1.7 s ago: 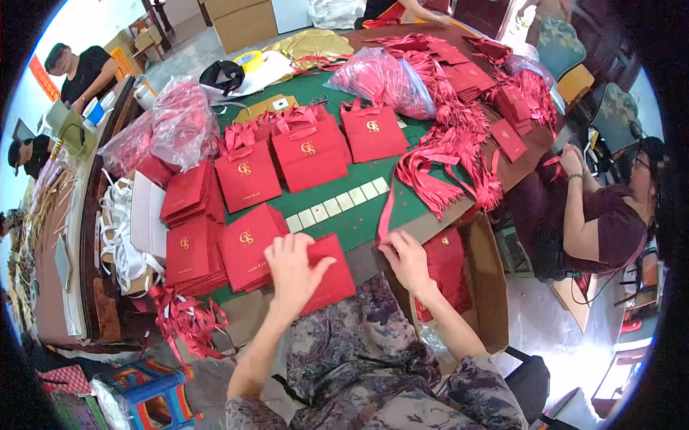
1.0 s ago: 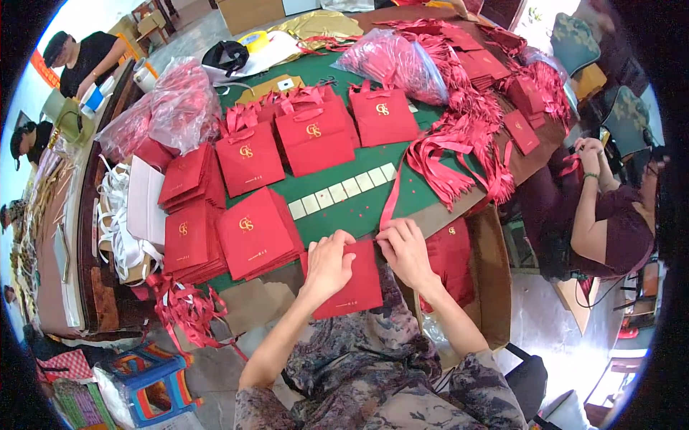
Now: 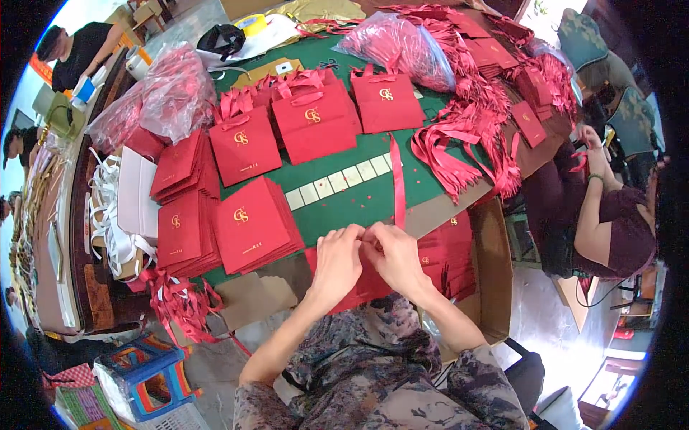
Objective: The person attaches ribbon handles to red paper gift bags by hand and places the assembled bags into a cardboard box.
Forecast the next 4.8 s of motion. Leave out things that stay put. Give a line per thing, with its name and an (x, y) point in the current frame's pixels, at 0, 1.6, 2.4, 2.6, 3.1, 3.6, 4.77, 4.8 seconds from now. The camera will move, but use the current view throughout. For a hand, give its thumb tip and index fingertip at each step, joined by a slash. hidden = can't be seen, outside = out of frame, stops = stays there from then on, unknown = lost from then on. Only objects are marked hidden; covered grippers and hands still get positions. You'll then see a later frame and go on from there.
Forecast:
red paper gift bag: (351, 275) (362, 275) (354, 278) (354, 279) (367, 276) stops
red ribbon handle: (398, 193) (397, 231) (391, 252) (392, 253) (392, 251) (393, 249) (393, 268) (394, 268)
left hand: (353, 243)/(360, 235) (354, 255)/(350, 238) (333, 272)/(323, 256) (330, 268)/(323, 260) (328, 262)/(329, 259) (330, 261)/(331, 259) (349, 267)/(352, 262) (350, 267)/(352, 262)
right hand: (369, 244)/(371, 239) (391, 177)/(399, 175) (349, 265)/(351, 260) (349, 266)/(351, 260) (348, 271)/(352, 267) (349, 271)/(353, 267) (359, 256)/(361, 250) (360, 256)/(362, 249)

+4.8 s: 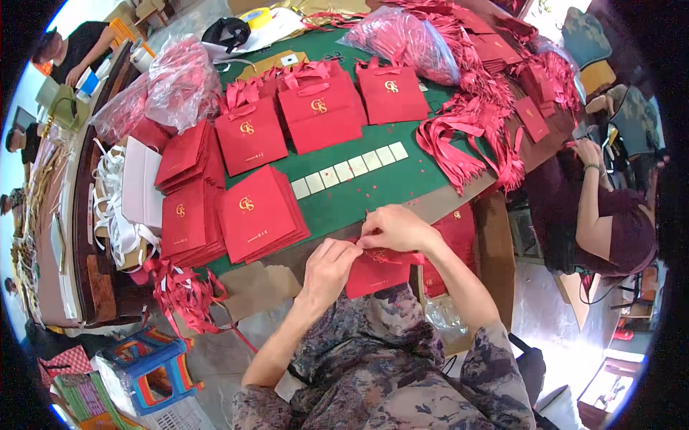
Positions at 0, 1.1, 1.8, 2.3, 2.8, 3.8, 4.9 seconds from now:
red paper gift bag: (377, 267) (381, 269) (382, 267) (380, 251) (373, 267) (355, 249) (368, 262)
red ribbon handle: (398, 258) (387, 261) (385, 269) (393, 242) (387, 200) (386, 199) (363, 203)
red ribbon handle: hidden hidden hidden hidden hidden (411, 175) (406, 192)
left hand: (355, 257)/(358, 251) (359, 230)/(350, 230) (367, 224)/(363, 224) (367, 246)/(349, 218) (362, 279)/(346, 256) (381, 247)/(379, 218) (364, 238)/(363, 224)
right hand: (365, 245)/(367, 239) (376, 205)/(378, 204) (376, 214)/(371, 209) (398, 198)/(392, 199) (406, 176)/(403, 171) (414, 204)/(415, 199) (385, 239)/(388, 233)

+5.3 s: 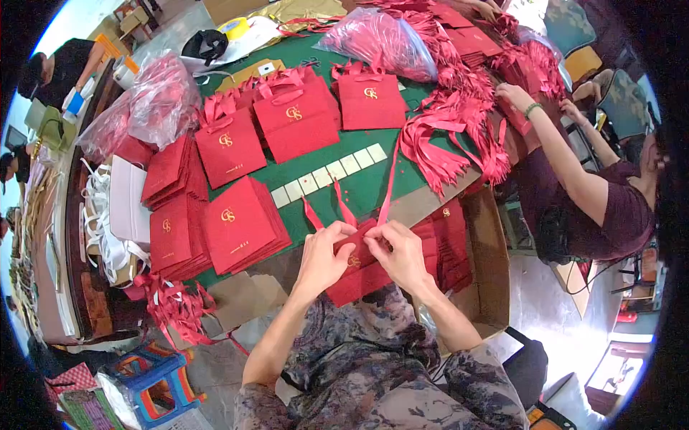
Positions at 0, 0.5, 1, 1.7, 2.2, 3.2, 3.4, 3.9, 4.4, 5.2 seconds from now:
red paper gift bag: (355, 266) (357, 264) (353, 253) (347, 249) (351, 252) (356, 265) (356, 265) (357, 266) (359, 266) (363, 258)
red ribbon handle: (344, 207) (347, 206) (354, 206) (353, 197) (350, 193) (353, 203) (352, 202) (352, 203) (355, 204) (358, 200)
red ribbon handle: (388, 193) (389, 188) (393, 171) (392, 166) (392, 169) (389, 191) (395, 187) (398, 192) (397, 194) (397, 186)
left hand: (351, 245)/(350, 231) (353, 245)/(355, 232) (358, 243)/(363, 235) (357, 245)/(366, 236) (355, 237)/(358, 229) (351, 239)/(345, 229) (349, 239)/(348, 229) (351, 240)/(351, 228) (358, 242)/(356, 233) (368, 243)/(368, 240)
right hand: (369, 239)/(372, 233) (365, 238)/(371, 231) (371, 225)/(379, 220) (364, 226)/(365, 217) (360, 226)/(355, 222) (393, 245)/(391, 238) (380, 240)/(376, 233) (370, 243)/(376, 242) (368, 247)/(375, 247) (373, 229)/(373, 227)

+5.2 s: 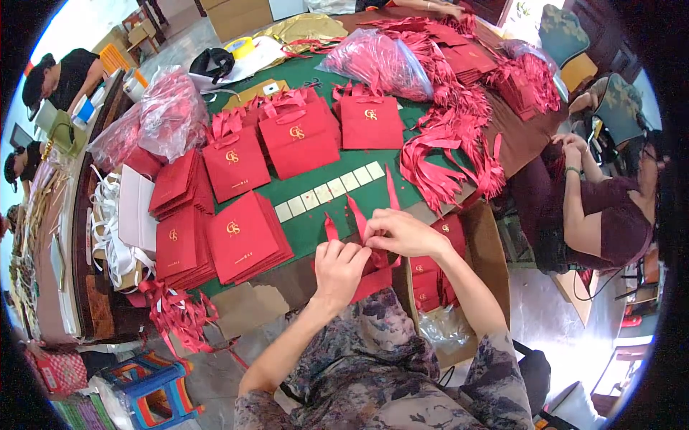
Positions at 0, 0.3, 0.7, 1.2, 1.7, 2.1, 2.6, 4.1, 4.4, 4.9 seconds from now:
red paper gift bag: (362, 271) (362, 272) (361, 277) (354, 280) (349, 281) (351, 281) (357, 279) (364, 275) (362, 276) (369, 272)
red ribbon handle: (357, 215) (355, 207) (354, 216) (353, 221) (352, 218) (354, 220) (354, 221) (367, 206) (366, 202) (370, 212)
red ribbon handle: (394, 201) (396, 198) (383, 236) (389, 245) (341, 260) (342, 263) (341, 264) (383, 280) (376, 283) (379, 259)
left hand: (366, 257)/(367, 253) (364, 255)/(363, 250) (356, 254)/(353, 242) (340, 267)/(330, 249) (331, 274)/(323, 257) (328, 270)/(325, 263) (326, 265)/(327, 262) (343, 268)/(349, 262) (337, 259)/(340, 254) (340, 256)/(334, 242)
right hand: (371, 243)/(372, 241) (361, 243)/(360, 242) (381, 182)/(383, 182) (387, 188)/(394, 186) (348, 268)/(347, 261) (348, 272)/(352, 266) (346, 276)/(353, 272) (353, 253)/(354, 249) (347, 248)/(349, 246) (379, 202)/(384, 206)

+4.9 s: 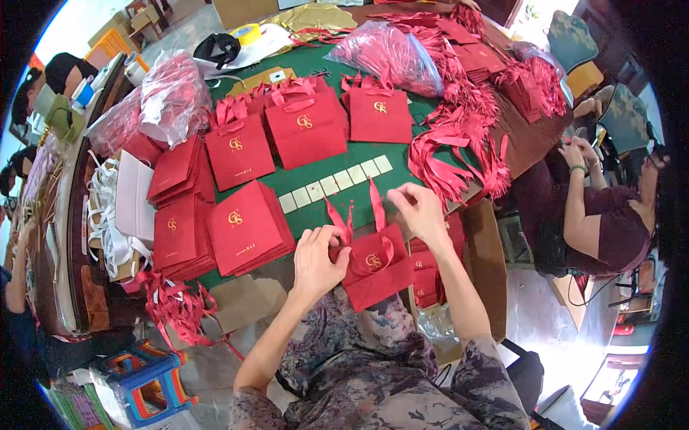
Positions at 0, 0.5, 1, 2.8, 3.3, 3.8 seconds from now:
red paper gift bag: (375, 268) (378, 267) (372, 268) (379, 119) (375, 129) (375, 129)
red ribbon handle: (377, 206) (376, 201) (374, 191) hidden hidden hidden
red ribbon handle: (385, 255) (389, 251) (376, 262) (372, 94) (377, 103) (377, 103)
red ribbon handle: hidden hidden hidden (426, 183) (396, 183) (372, 205)
left hand: (344, 250)/(339, 236) (358, 232)/(350, 218) (359, 217)/(355, 215) (384, 144)/(369, 110) (362, 233)/(365, 224) (318, 248)/(316, 235)
right hand: (386, 197)/(390, 201) (379, 205)/(384, 202) (365, 213)/(365, 210) (433, 205)/(433, 201) (371, 217)/(370, 208) (355, 253)/(356, 250)

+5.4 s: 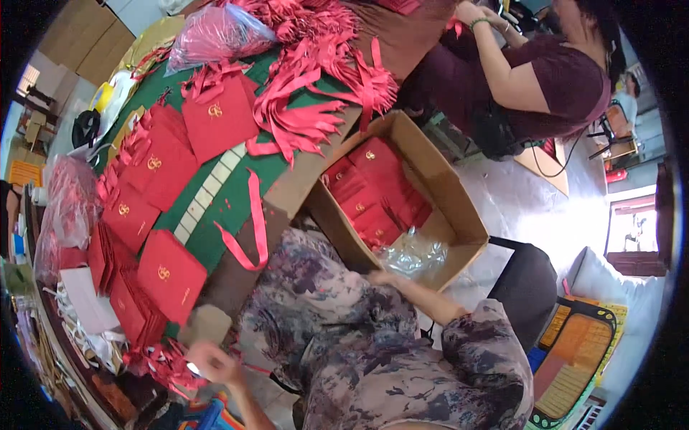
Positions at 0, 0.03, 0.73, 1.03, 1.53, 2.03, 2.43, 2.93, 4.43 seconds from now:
red paper gift bag: (171, 276) (171, 276) (171, 276) (171, 276) (171, 276) (171, 276) (176, 274) (178, 274) (267, 251)
red ribbon handle: (259, 236) (259, 236) (259, 236) (259, 236) (259, 236) (259, 236) (278, 221) (277, 247) (257, 222)
left hand: (204, 339)/(196, 334) (225, 350)/(218, 346) (295, 350)/(296, 352) (294, 349)/(296, 350) (281, 362)/(283, 360) (237, 339)/(237, 338) (168, 257)/(149, 249) (185, 252)/(160, 250) (248, 235)/(241, 220)
right hand: (360, 274)/(364, 273) (362, 280)/(366, 279) (349, 287)/(349, 288) (348, 270)/(349, 272) (356, 237)/(355, 238) (290, 190)/(286, 187) (265, 171)/(271, 163) (254, 188)/(255, 181) (260, 222)/(262, 217)

